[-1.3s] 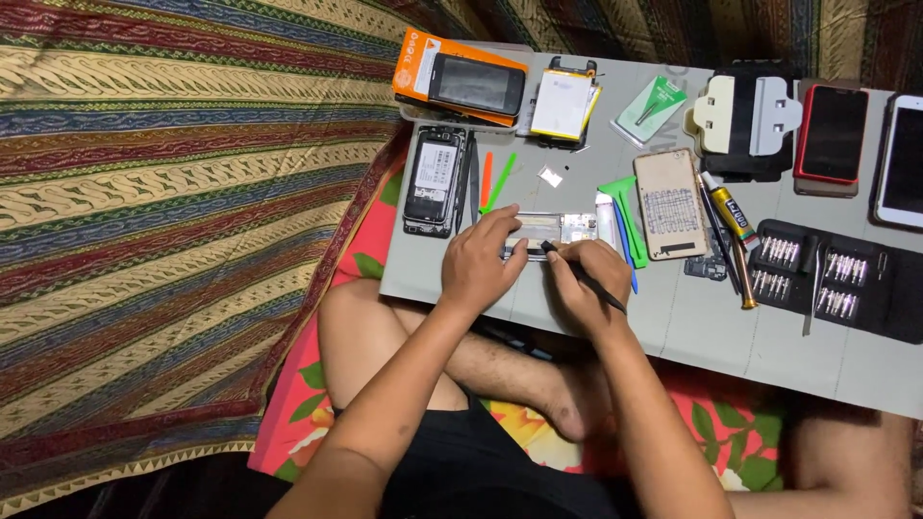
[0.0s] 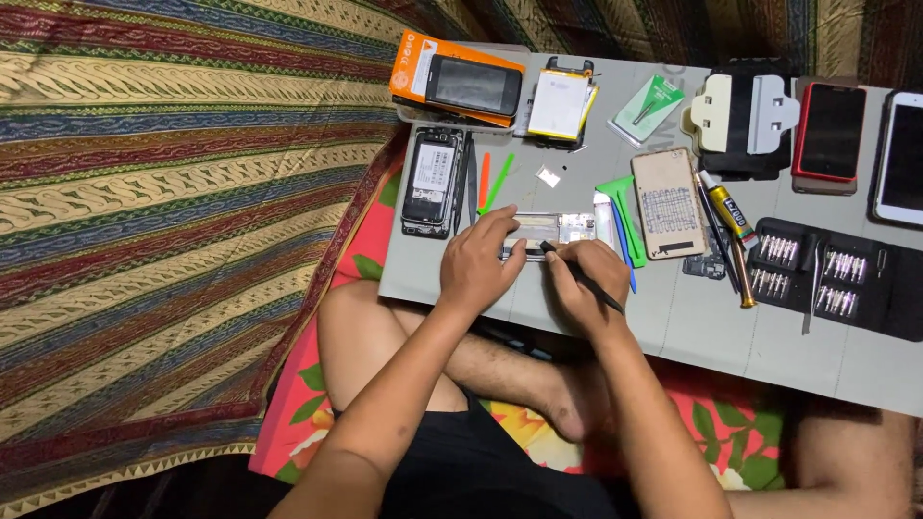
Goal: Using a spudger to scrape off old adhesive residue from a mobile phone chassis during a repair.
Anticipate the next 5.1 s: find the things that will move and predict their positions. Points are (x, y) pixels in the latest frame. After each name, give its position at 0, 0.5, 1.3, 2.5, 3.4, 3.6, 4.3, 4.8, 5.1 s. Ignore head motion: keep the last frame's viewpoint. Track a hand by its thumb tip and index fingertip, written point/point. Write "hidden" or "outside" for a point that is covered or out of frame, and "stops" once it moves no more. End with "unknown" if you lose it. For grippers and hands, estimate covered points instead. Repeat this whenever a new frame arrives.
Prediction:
black spudger: (583, 278) (582, 279) (585, 279) (582, 283) (580, 280) (579, 280) (579, 281) (577, 281) (629, 286)
right hand: (550, 254)/(558, 261) (550, 254)/(556, 261) (552, 253)/(558, 261) (547, 252)/(557, 264) (547, 250)/(556, 260) (543, 249)/(554, 260) (545, 250)/(554, 261) (539, 250)/(551, 260) (607, 249)/(611, 254)

